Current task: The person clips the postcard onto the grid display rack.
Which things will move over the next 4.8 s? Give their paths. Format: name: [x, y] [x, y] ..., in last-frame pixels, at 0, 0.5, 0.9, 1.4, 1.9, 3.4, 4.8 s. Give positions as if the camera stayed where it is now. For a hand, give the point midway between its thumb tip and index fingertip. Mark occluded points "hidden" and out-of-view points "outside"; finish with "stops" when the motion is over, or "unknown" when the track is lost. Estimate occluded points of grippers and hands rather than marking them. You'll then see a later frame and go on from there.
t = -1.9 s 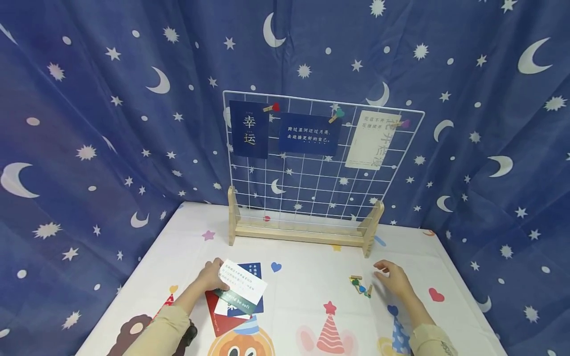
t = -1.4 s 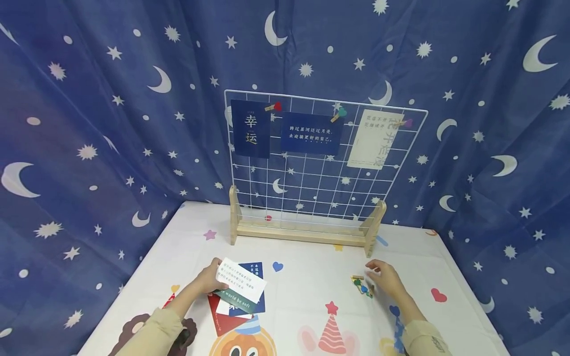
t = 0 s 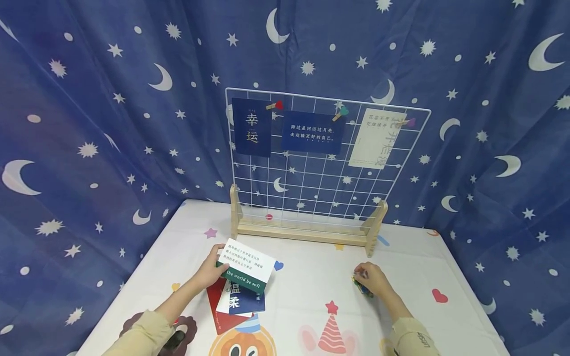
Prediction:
white and green postcard: [246, 266] [247, 257] [250, 253] [255, 249] [258, 250] [261, 242] [262, 213]
wooden clip with yellow heart: hidden hidden hidden hidden [353, 264] [345, 263] [335, 238]
left hand: [226, 255] [227, 249] [228, 245] [234, 243] [238, 242] [241, 237] [243, 214]
right hand: [354, 275] [351, 279] [352, 278] [353, 274] [351, 263] [341, 262] [334, 239]

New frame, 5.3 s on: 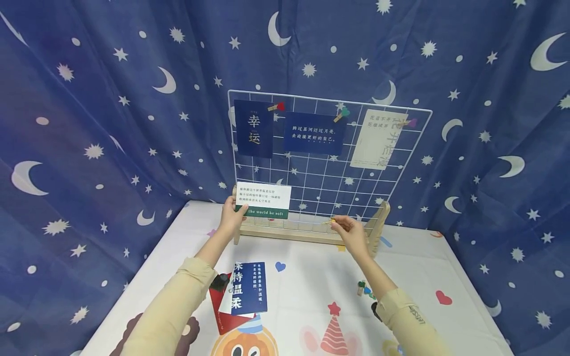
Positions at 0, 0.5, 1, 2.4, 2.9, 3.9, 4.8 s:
white and green postcard: [263, 201] [264, 188] [263, 180] [264, 173] stops
wooden clip with yellow heart: [329, 221] [316, 197] [304, 179] [295, 165] stops
left hand: [244, 201] [246, 190] [244, 182] [245, 175] [244, 174] [242, 178] [248, 187]
right hand: [330, 221] [318, 197] [306, 178] [297, 163] [296, 162] [301, 169] [302, 185]

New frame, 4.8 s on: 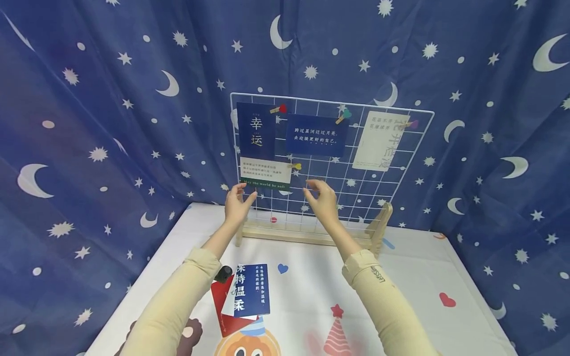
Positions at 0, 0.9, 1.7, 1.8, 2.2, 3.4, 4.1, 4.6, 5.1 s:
left hand: [251, 189] [258, 215] [250, 226] [249, 228] [247, 245] [250, 271] [241, 274] [246, 268] [246, 265]
right hand: [305, 186] [324, 210] [340, 238] [342, 241] [359, 261] [379, 282] [377, 285] [372, 282] [369, 279]

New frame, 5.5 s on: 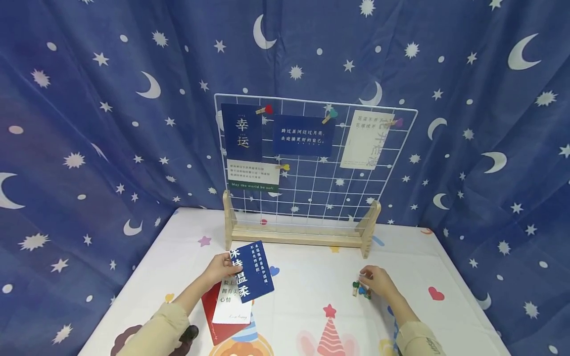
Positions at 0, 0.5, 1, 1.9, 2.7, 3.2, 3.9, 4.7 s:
blue postcard with large white characters: [251, 271] [251, 268] [252, 257] [245, 252] [243, 253] [240, 249] [249, 245] [272, 241]
wooden clip with dark green heart: [355, 288] [355, 288] [355, 288] [356, 289] [356, 286] [354, 277] [354, 270] [345, 254]
left hand: [239, 266] [240, 261] [239, 250] [233, 245] [230, 244] [229, 246] [239, 244] [262, 238]
right hand: [359, 277] [357, 280] [358, 283] [355, 286] [355, 281] [355, 273] [356, 271] [346, 256]

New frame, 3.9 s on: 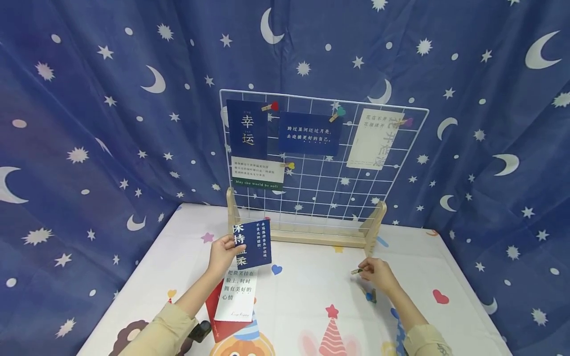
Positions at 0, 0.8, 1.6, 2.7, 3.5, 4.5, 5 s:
blue postcard with large white characters: [252, 244] [275, 240] [287, 232] [299, 212] [309, 193] [323, 183] [323, 183]
wooden clip with dark green heart: [358, 271] [349, 255] [343, 245] [343, 219] [345, 187] [350, 170] [345, 168]
left hand: [243, 242] [265, 236] [276, 229] [286, 207] [297, 188] [310, 179] [309, 178]
right hand: [359, 272] [350, 257] [346, 247] [346, 220] [348, 188] [353, 170] [348, 167]

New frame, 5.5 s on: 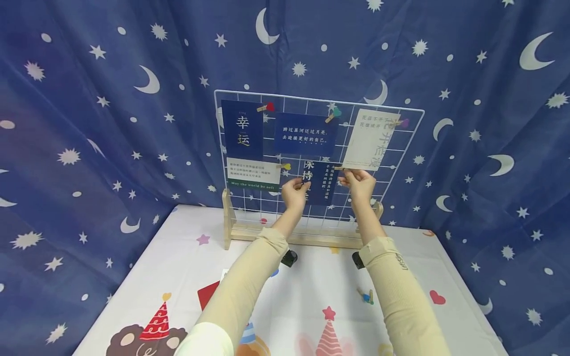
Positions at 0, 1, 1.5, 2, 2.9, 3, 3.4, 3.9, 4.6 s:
left hand: [305, 180] [300, 185] [298, 189] [291, 194] [273, 208] [269, 212] [256, 220] [238, 240] [231, 270]
right hand: [344, 168] [349, 177] [353, 186] [357, 196] [362, 209] [361, 215] [363, 234] [373, 258] [376, 285]

